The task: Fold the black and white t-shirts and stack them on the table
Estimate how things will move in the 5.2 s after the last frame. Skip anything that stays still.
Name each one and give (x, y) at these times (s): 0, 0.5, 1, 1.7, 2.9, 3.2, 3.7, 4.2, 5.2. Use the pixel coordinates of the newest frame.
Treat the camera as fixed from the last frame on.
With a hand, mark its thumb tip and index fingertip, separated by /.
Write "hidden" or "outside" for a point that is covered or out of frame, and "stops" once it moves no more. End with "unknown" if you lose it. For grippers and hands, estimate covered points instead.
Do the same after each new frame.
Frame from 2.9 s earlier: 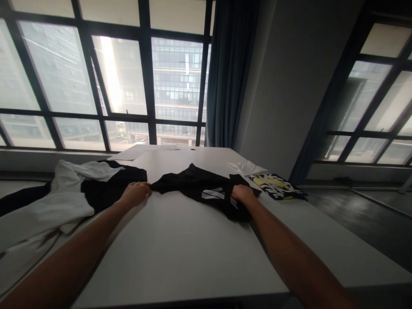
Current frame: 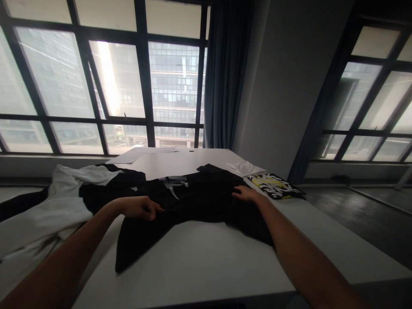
black Nike t-shirt: (192, 203) (189, 222) (192, 230) (192, 209) (188, 190) (189, 191) (185, 196) (190, 193) (194, 197)
left hand: (151, 224)/(154, 222) (145, 225)/(157, 199) unknown
right hand: (232, 195)/(234, 188) (227, 200)/(226, 188) (227, 207)/(227, 198) (224, 205)/(226, 193) (239, 197)/(231, 191) (260, 204)/(243, 196) (246, 199)/(244, 200) (249, 182)/(249, 190) (263, 200)/(256, 191)

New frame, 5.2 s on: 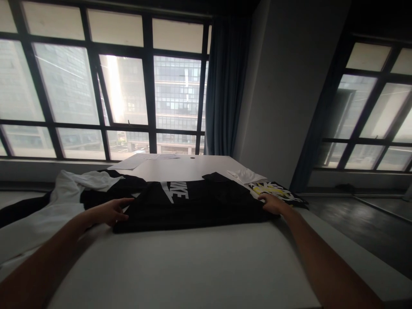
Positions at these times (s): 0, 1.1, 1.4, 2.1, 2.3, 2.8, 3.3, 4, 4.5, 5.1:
black Nike t-shirt: (194, 204) (194, 208) (194, 205) (194, 237) (193, 249) (191, 240) (184, 218) (185, 217) (185, 204) (185, 204)
left hand: (130, 218)/(133, 200) (141, 203)/(136, 203) (140, 200)/(138, 199) (147, 223)/(146, 221) (144, 208)/(144, 205) (138, 199)/(139, 199) (139, 213)/(137, 211) (144, 224)/(149, 213) (147, 217)/(148, 209) (143, 216)/(138, 220)
right hand: (265, 209)/(257, 200) (246, 197)/(245, 195) (246, 192)/(246, 188) (237, 214)/(238, 211) (232, 196)/(233, 197) (225, 184)/(219, 180) (241, 200)/(238, 196) (233, 206)/(232, 200) (225, 203)/(222, 198) (226, 205)/(224, 203)

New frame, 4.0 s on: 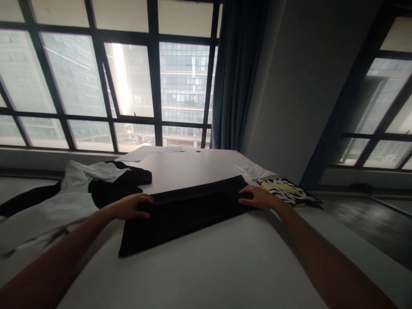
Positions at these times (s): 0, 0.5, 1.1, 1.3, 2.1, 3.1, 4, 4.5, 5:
black Nike t-shirt: (190, 211) (190, 198) (190, 198) (189, 199) (189, 201) (204, 197) (200, 195) (209, 192) (210, 193)
left hand: (149, 216)/(154, 205) (151, 210)/(152, 202) (147, 209)/(142, 212) (147, 214)/(142, 215) (157, 218)/(162, 201) (169, 220)/(177, 206) (182, 235)/(182, 217) (195, 215)/(197, 219) (195, 226)/(203, 217)
right hand: (240, 202)/(238, 196) (231, 198)/(228, 193) (232, 200)/(230, 198) (232, 200)/(230, 198) (225, 199)/(227, 192) (197, 194)/(199, 188) (201, 212)/(198, 201) (218, 213)/(214, 201) (215, 202)/(206, 203)

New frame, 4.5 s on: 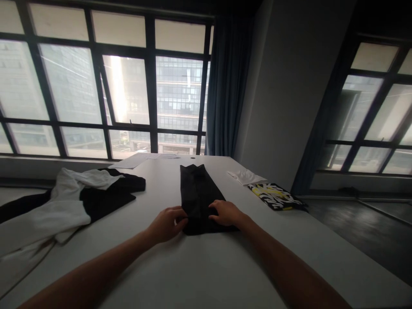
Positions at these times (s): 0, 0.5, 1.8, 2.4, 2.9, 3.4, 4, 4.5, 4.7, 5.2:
black Nike t-shirt: (200, 197) (201, 198) (194, 201) (194, 202) (195, 202) (196, 202) (192, 207) stops
left hand: (186, 220)/(188, 224) (186, 231)/(194, 222) (172, 198)/(172, 201) (174, 204)/(179, 192) (173, 220)/(173, 206) (176, 222)/(181, 199) (169, 219)/(175, 204) (172, 201)/(175, 196) (170, 205)/(174, 198) (173, 213)/(175, 203)
right hand: (209, 218)/(206, 206) (206, 207)/(198, 208) (213, 196)/(213, 194) (213, 204)/(207, 196) (216, 212)/(213, 202) (217, 213)/(215, 207) (217, 220)/(213, 213) (214, 208)/(207, 200) (216, 205)/(210, 200) (208, 211)/(203, 205)

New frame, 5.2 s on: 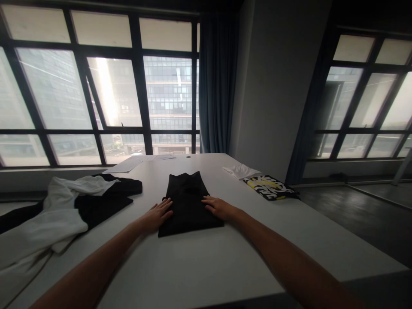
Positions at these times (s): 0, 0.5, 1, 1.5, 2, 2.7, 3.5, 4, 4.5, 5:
black Nike t-shirt: (189, 204) (189, 204) (189, 205) (190, 212) (184, 211) (197, 209) (242, 193) (266, 185) stops
white t-shirt: (50, 222) (50, 222) (50, 222) (50, 222) (50, 222) (50, 222) (50, 222) (50, 222) (34, 230) (44, 221)
left hand: (172, 212)/(173, 203) (165, 214)/(172, 214) (166, 200)/(167, 201) (171, 211)/(170, 206) (186, 224)/(187, 209) (181, 215)/(177, 205) (179, 218)/(174, 208) (131, 196)/(125, 193) (95, 194)/(85, 195) (96, 185)/(92, 185)
right hand: (206, 207)/(201, 202) (215, 206)/(206, 207) (210, 189)/(209, 189) (208, 196)/(203, 193) (195, 211)/(196, 201) (219, 202)/(220, 200) unknown

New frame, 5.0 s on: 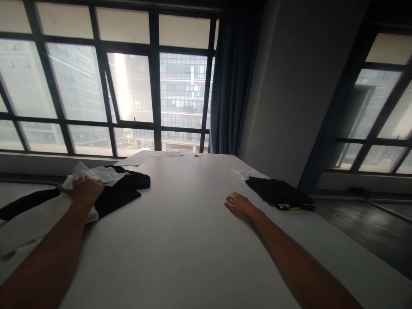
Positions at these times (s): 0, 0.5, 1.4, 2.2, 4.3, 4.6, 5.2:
white t-shirt: (61, 206) (103, 201) (181, 211) (188, 204) (184, 197) (186, 199) (190, 209)
left hand: (108, 175)/(105, 175) (167, 195)/(169, 185) (196, 236)/(203, 227) (141, 224)/(155, 206) unknown
right hand: (226, 203)/(226, 201) (226, 203)/(226, 201) (218, 207)/(212, 198) (244, 205)/(243, 204) (223, 199)/(221, 192) (253, 204)/(241, 199) (229, 216)/(226, 205)

